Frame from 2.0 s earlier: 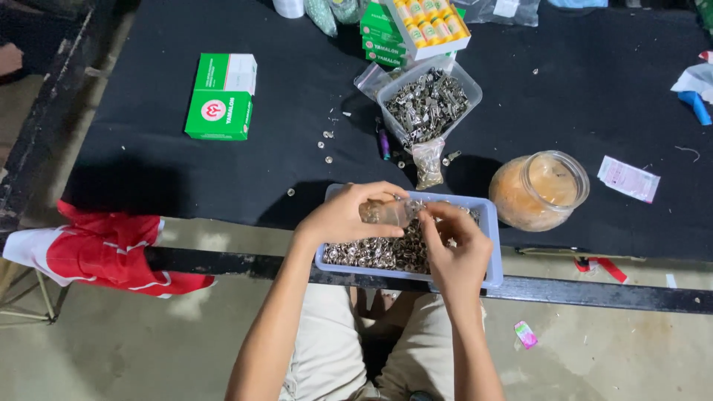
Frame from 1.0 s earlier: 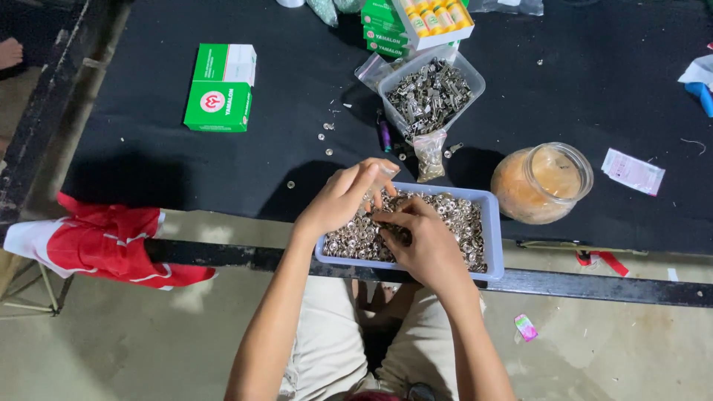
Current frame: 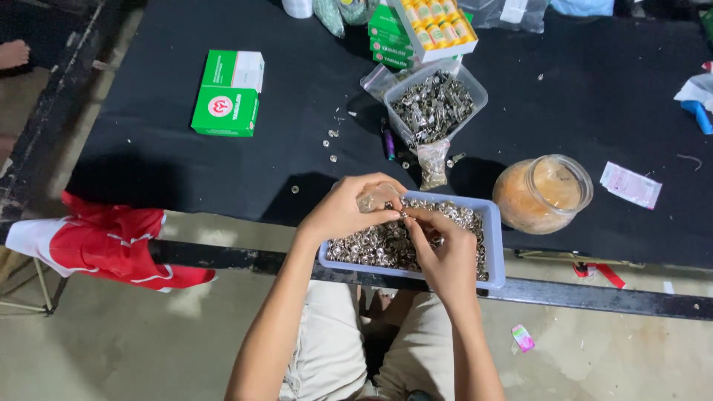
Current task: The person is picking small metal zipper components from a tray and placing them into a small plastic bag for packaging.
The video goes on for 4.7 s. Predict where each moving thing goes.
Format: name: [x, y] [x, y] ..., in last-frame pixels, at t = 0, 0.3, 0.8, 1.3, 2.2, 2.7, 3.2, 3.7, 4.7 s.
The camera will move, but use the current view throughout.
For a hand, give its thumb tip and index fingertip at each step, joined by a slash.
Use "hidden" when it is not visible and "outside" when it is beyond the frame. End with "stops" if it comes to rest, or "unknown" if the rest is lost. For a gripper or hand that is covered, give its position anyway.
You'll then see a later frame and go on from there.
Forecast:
small clear plastic zip bag: [379, 198] [381, 200] [380, 200] [382, 200] [386, 198] [387, 199] [388, 210] [387, 202] [384, 203]
left hand: [403, 216]/[410, 191] [401, 216]/[406, 203] [399, 216]/[404, 206] [410, 203]/[417, 190] [397, 188]/[403, 195] [400, 189]/[408, 188] [408, 233]/[406, 199] [402, 212]/[408, 194] [413, 217]/[404, 182]
right hand: [406, 218]/[403, 208] [408, 219]/[404, 208] [417, 218]/[414, 210] [429, 214]/[425, 202] [407, 220]/[413, 207] [410, 218]/[411, 209] [422, 219]/[424, 208] [422, 215]/[425, 195] [415, 221]/[409, 211]

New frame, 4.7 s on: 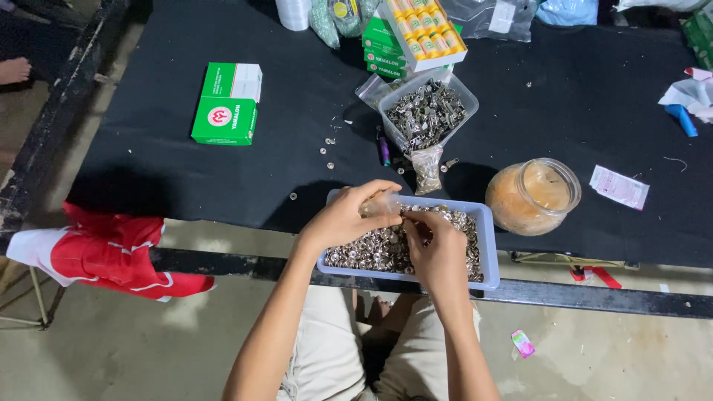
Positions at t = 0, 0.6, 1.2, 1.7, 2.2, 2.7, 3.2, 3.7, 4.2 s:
small clear plastic zip bag: [380, 206] [378, 203] [379, 205] [382, 206] [377, 186] [381, 199] [380, 195] [385, 211] [384, 220]
left hand: [408, 219]/[399, 186] [395, 201]/[394, 205] [397, 210]/[400, 194] [396, 223]/[395, 199] [391, 194]/[391, 182] [396, 200]/[404, 190] [388, 197]/[399, 189] [404, 223]/[408, 200] [403, 238]/[404, 211]
right hand: [411, 224]/[404, 214] [403, 224]/[403, 214] [401, 229]/[404, 212] [414, 224]/[409, 217] [403, 228]/[404, 221] [419, 219]/[414, 213] [419, 226]/[414, 211] [421, 222]/[423, 210] [409, 225]/[418, 219]

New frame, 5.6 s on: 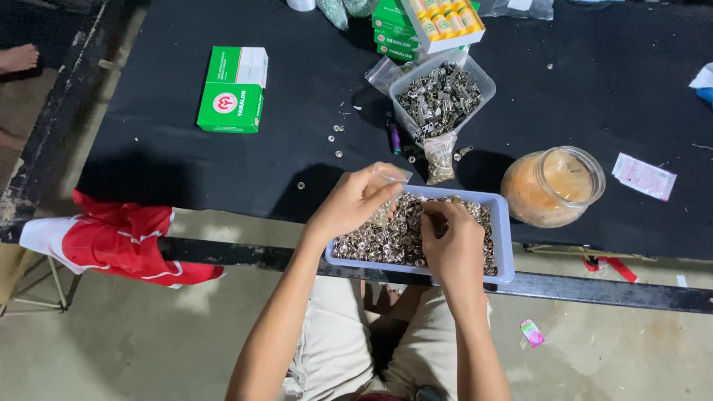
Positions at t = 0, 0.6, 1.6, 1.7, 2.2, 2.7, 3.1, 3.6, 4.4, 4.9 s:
small clear plastic zip bag: [387, 182] [390, 207] [391, 209] [390, 204] [385, 196] [390, 208] [391, 211] [382, 190] [394, 188] [392, 210]
left hand: [400, 187]/[406, 180] [411, 225]/[416, 198] [400, 223]/[407, 215] [401, 217]/[406, 209] [396, 203]/[406, 193] [401, 219]/[405, 206] [409, 227]/[412, 214] [393, 184]/[397, 187] [392, 188]/[407, 177] [411, 226]/[418, 198]
right hand: [427, 215]/[425, 206] [424, 225]/[418, 210] [436, 224]/[423, 215] [434, 226]/[422, 218] [424, 221]/[427, 210] [420, 224]/[425, 206] [419, 219]/[418, 209] [434, 216]/[422, 204] [417, 215]/[408, 214] [423, 208]/[417, 195]

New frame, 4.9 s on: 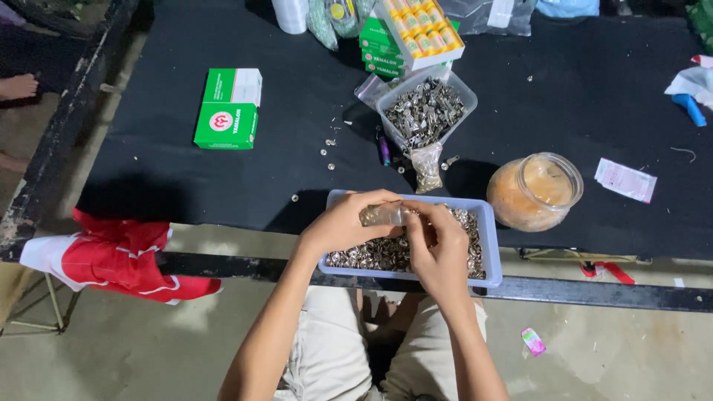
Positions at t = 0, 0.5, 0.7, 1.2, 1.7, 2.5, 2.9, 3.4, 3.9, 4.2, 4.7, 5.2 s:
small clear plastic zip bag: [381, 215] [383, 213] [375, 203] [370, 193] [380, 217] [378, 196] [380, 197] [370, 193] [362, 187] [367, 186] [377, 208] [378, 210]
left hand: [399, 230]/[405, 203] [405, 230]/[401, 207] [396, 200]/[400, 186] [380, 187]/[388, 178] [399, 223]/[403, 213] [384, 191]/[396, 193] [385, 188]/[399, 205] [368, 181]/[387, 178] [358, 176]/[375, 167] [368, 182]/[381, 169] [399, 216]/[404, 197] [396, 222]/[403, 197]
right hand: [410, 212]/[403, 200] [407, 223]/[405, 185] [407, 219]/[411, 196] [377, 242]/[372, 238] [406, 220]/[404, 213] [395, 233]/[397, 217] [398, 228]/[398, 219] [388, 232]/[388, 220] [342, 261]/[339, 236] [346, 257]/[339, 245] [401, 224]/[397, 215] [405, 228]/[393, 214]

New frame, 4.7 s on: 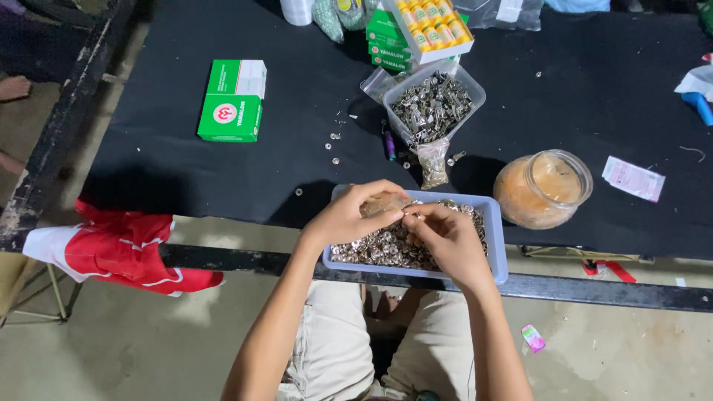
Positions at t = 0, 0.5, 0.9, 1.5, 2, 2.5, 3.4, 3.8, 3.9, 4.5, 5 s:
left hand: [405, 213]/[410, 193] [402, 219]/[409, 194] [397, 223]/[406, 198] [392, 229]/[405, 206] [398, 237]/[404, 208] [401, 229]/[407, 203] [392, 226]/[403, 199] [399, 221]/[402, 179] [405, 233]/[410, 188] [399, 236]/[395, 210] [404, 233]/[395, 206]
right hand: [406, 222]/[402, 212] [410, 226]/[399, 211] [412, 231]/[406, 207] [409, 226]/[407, 203] [408, 231]/[404, 209] [403, 228]/[402, 207] [399, 232]/[399, 208] [421, 226]/[417, 199] [429, 223]/[428, 196] [418, 223]/[419, 199] [416, 224]/[410, 192]

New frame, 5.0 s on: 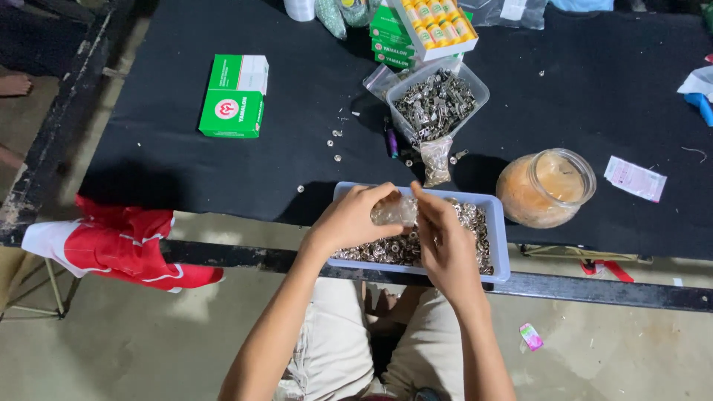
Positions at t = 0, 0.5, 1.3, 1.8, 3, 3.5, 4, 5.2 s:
small clear plastic zip bag: [393, 211] [375, 188] [370, 182] [359, 181] [390, 209] [390, 215] [389, 210] [387, 182]
left hand: [408, 230]/[399, 202] [371, 173]/[393, 169] [374, 174]/[392, 179] [356, 161]/[376, 164] [412, 231]/[410, 197] [411, 240]/[409, 208] [400, 228]/[409, 202] [399, 199]/[398, 183]
right hand: [420, 221]/[415, 188] [404, 218]/[407, 209] [399, 222]/[390, 214] [364, 232]/[358, 224] [419, 211]/[420, 200] [411, 216]/[420, 207] [409, 213]/[408, 194] [424, 231]/[395, 207]

